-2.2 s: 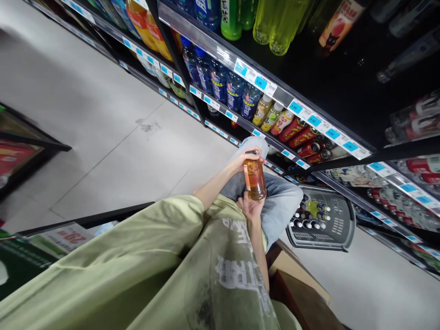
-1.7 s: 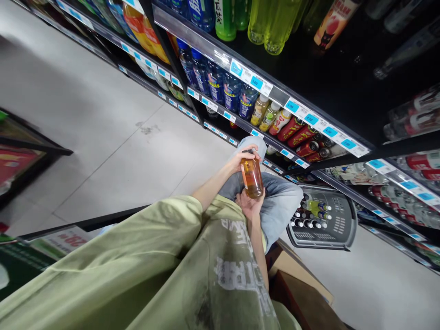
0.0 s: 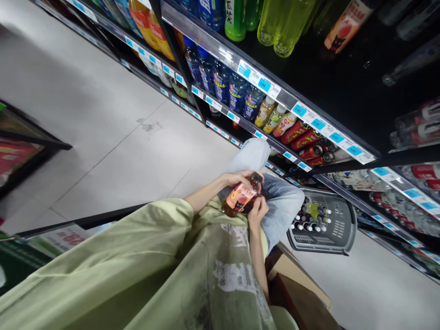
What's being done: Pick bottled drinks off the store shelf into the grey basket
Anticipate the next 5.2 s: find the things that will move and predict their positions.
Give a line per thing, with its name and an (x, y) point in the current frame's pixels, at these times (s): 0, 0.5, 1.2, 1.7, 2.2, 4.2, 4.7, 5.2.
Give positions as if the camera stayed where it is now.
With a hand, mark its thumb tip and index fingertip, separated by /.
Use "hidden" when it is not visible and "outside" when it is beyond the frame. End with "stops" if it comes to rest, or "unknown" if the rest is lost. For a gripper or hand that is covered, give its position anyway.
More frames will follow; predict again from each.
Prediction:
amber tea bottle with orange-pink label and black cap: (241, 195) (242, 214) (273, 223) (339, 229) (321, 215) hidden hidden hidden
yellow drink bottle with blue label and white cap: (291, 26) (291, 26) (291, 26) (291, 26) (291, 26) (291, 26) (291, 26) (291, 13)
left hand: (252, 192)/(262, 181) (263, 215)/(278, 209) (274, 214)/(281, 215) (273, 212)/(276, 209) (272, 199)/(269, 201) (262, 210)/(255, 204) (280, 90)/(288, 84) outside
right hand: (257, 197)/(255, 204) (265, 205)/(262, 205) (289, 223)/(292, 224) (347, 230)/(352, 235) (327, 214)/(329, 217) (287, 186)/(292, 185) stops

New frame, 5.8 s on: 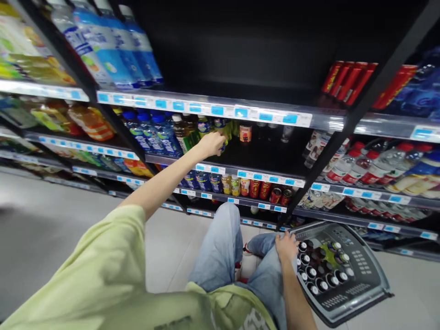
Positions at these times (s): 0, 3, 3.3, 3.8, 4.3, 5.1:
yellow drink bottle with blue label and white cap: (220, 141) hidden (276, 241) (278, 235) (279, 228) (257, 231)

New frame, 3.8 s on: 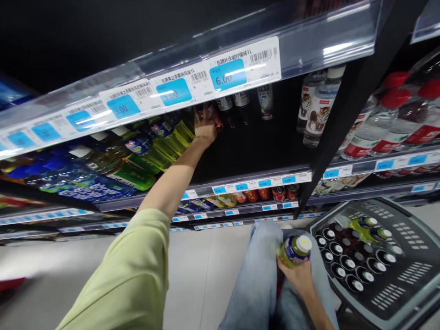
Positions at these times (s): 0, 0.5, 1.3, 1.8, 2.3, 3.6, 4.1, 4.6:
yellow drink bottle with blue label and white cap: (295, 252) (294, 247) (264, 268) (250, 276) (251, 272) (257, 271) (267, 274) (262, 268)
left hand: (220, 128)/(214, 111) (283, 269)/(285, 243) (258, 260)/(259, 244) (234, 247)/(246, 242) (236, 242)/(249, 234) (237, 235)/(253, 231) (245, 241)/(254, 236) (242, 239)/(246, 236)

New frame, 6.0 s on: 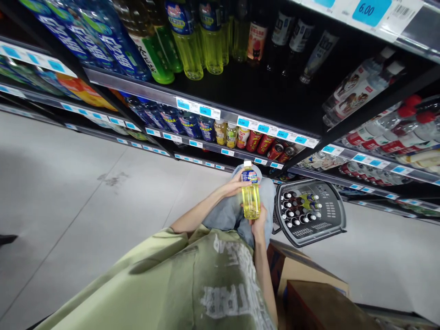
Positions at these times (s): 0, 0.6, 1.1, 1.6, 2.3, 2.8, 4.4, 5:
yellow drink bottle with blue label and white cap: (250, 192) (239, 225) (248, 230) (331, 211) (315, 202) (310, 207) hidden hidden
left hand: (251, 183)/(254, 167) (258, 224)/(266, 214) (264, 212)/(267, 216) (266, 215)/(264, 213) (271, 203)/(263, 207) (271, 201)/(261, 208) unknown
right hand: (260, 202)/(251, 211) (269, 206)/(266, 206) (270, 217)/(272, 221) (355, 221)/(352, 222) (325, 203)/(325, 207) (313, 205)/(315, 207) (256, 180)/(257, 176) (261, 181)/(264, 178)

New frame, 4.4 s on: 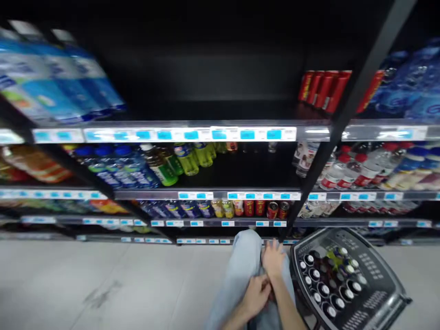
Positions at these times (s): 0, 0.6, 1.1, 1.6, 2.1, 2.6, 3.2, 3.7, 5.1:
yellow drink bottle with blue label and white cap: (186, 159) (186, 159) (186, 161) (187, 163) (211, 213) (258, 237) (271, 235) (264, 243) (260, 256)
right hand: (267, 249)/(267, 241) (272, 247)/(275, 243) (271, 246)/(274, 242) (272, 246)/(273, 243) (268, 251)/(269, 240) (260, 261)/(269, 241) (273, 252)/(281, 244) (281, 247)/(280, 266) (263, 283)/(277, 270)

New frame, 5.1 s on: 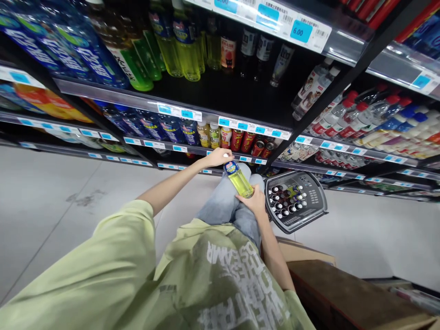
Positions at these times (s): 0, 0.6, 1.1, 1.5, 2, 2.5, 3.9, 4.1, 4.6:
yellow drink bottle with blue label and white cap: (238, 179) (236, 179) (239, 177) (241, 178) (244, 181) (255, 184) (311, 199) (309, 195) (300, 186)
left hand: (233, 158)/(230, 161) (230, 159)/(228, 162) (231, 158)/(229, 162) (234, 158)/(229, 164) (246, 167)/(241, 168) (255, 193)/(258, 175) (266, 181)/(266, 183) stops
right hand: (237, 196)/(249, 189) (237, 194)/(248, 189) (242, 189)/(250, 185) (256, 181)/(253, 197) (247, 184)/(246, 177) (249, 182)/(259, 175) (326, 199)/(327, 204) (321, 195)/(322, 199) (304, 184)/(305, 186)

